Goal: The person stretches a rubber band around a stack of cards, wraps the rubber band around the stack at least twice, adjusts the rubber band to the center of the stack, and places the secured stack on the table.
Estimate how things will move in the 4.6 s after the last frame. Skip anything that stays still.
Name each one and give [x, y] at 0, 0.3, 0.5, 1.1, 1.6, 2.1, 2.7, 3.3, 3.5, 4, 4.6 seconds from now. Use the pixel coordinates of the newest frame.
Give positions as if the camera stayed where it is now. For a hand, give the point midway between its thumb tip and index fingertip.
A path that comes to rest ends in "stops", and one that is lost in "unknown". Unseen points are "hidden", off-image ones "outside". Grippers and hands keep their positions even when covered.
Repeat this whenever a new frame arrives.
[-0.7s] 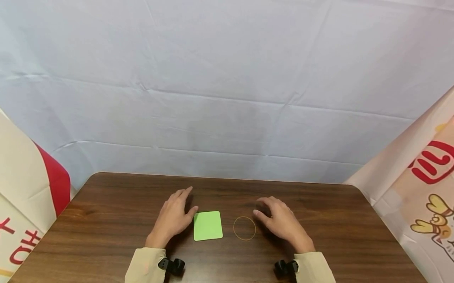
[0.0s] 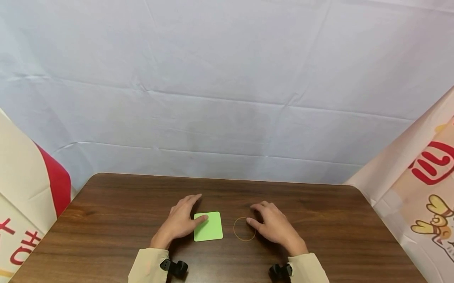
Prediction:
stack of green cards: [208, 226] [208, 226] [208, 226] [208, 226] [208, 226] [209, 227] [210, 228] [211, 227] [211, 228] [211, 224] [210, 217]
left hand: [209, 205] [213, 209] [214, 214] [216, 220] [216, 226] [215, 227] [216, 229] [216, 227] [214, 224] [214, 216] [213, 211]

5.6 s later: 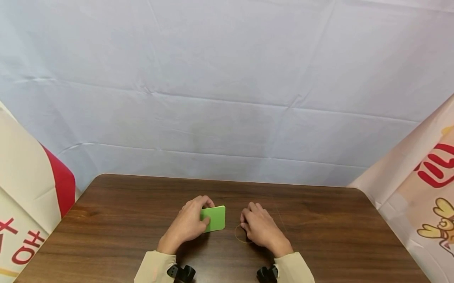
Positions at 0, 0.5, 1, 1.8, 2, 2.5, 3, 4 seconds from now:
stack of green cards: [213, 219] [213, 219] [212, 219] [207, 198] [203, 194] [203, 194] [205, 195] [217, 205]
yellow rubber band: [245, 233] [247, 231] [249, 231] [249, 208] [247, 202] [246, 194] [253, 194] [242, 207]
left hand: [216, 213] [216, 215] [214, 219] [211, 201] [208, 197] [207, 194] [207, 193] [219, 202]
right hand: [248, 224] [249, 220] [253, 221] [251, 204] [251, 199] [256, 189] [260, 189] [243, 205]

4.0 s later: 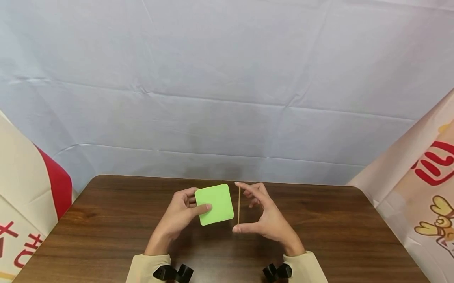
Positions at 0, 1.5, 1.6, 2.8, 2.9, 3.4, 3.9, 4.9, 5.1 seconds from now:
stack of green cards: [214, 204] [222, 215] stops
yellow rubber band: [239, 207] [232, 215] stops
left hand: [216, 202] [224, 210] [224, 210] [222, 205] [220, 205] stops
right hand: [241, 205] [234, 214] [233, 214] [232, 214] [232, 215] [232, 214] stops

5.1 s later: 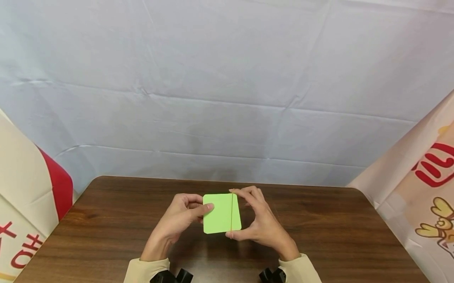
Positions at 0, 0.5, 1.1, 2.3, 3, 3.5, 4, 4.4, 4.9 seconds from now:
stack of green cards: [222, 213] [223, 215] [223, 211] [202, 186] [196, 181] [198, 181] [202, 181] [204, 185] [209, 197]
yellow rubber band: [232, 213] [233, 216] [233, 217] [217, 204] [214, 194] [215, 189] [218, 189] [219, 196] [222, 209]
left hand: [218, 207] [218, 209] [218, 206] [198, 185] [194, 183] [195, 182] [199, 181] [199, 182] [204, 193]
right hand: [233, 212] [234, 214] [235, 215] [229, 239] [227, 208] [231, 202] [238, 198] [238, 201] [239, 211]

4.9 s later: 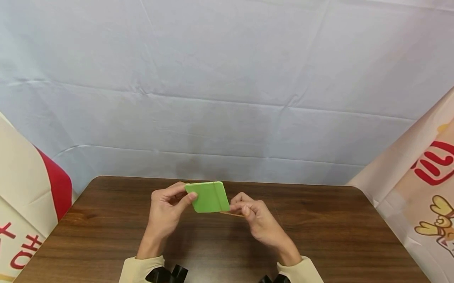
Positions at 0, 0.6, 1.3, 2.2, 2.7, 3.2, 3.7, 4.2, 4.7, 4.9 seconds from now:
stack of green cards: [208, 197] [218, 208] [217, 202] [227, 222] [226, 226] [226, 223] [225, 227] [224, 226] [217, 219] [215, 215]
yellow rubber band: [221, 208] [232, 213] [233, 208] [239, 228] [235, 230] [232, 230] [230, 230] [230, 228] [224, 221] [224, 216]
left hand: [203, 192] [214, 204] [213, 200] [224, 219] [227, 224] [228, 221] [226, 223] [226, 221] [219, 215] [217, 210]
right hand: [238, 210] [236, 213] [240, 207] [242, 221] [237, 227] [238, 224] [240, 221] [241, 215] [246, 208] [244, 208]

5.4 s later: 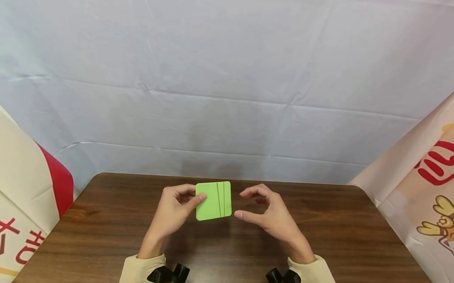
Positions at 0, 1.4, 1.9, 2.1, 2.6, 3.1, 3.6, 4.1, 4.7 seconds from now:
stack of green cards: [214, 200] [226, 207] [229, 206] [229, 206] [229, 206] [231, 208] stops
yellow rubber band: [222, 200] [234, 207] [237, 206] stops
left hand: [211, 195] [224, 195] [225, 207] [226, 207] [228, 208] stops

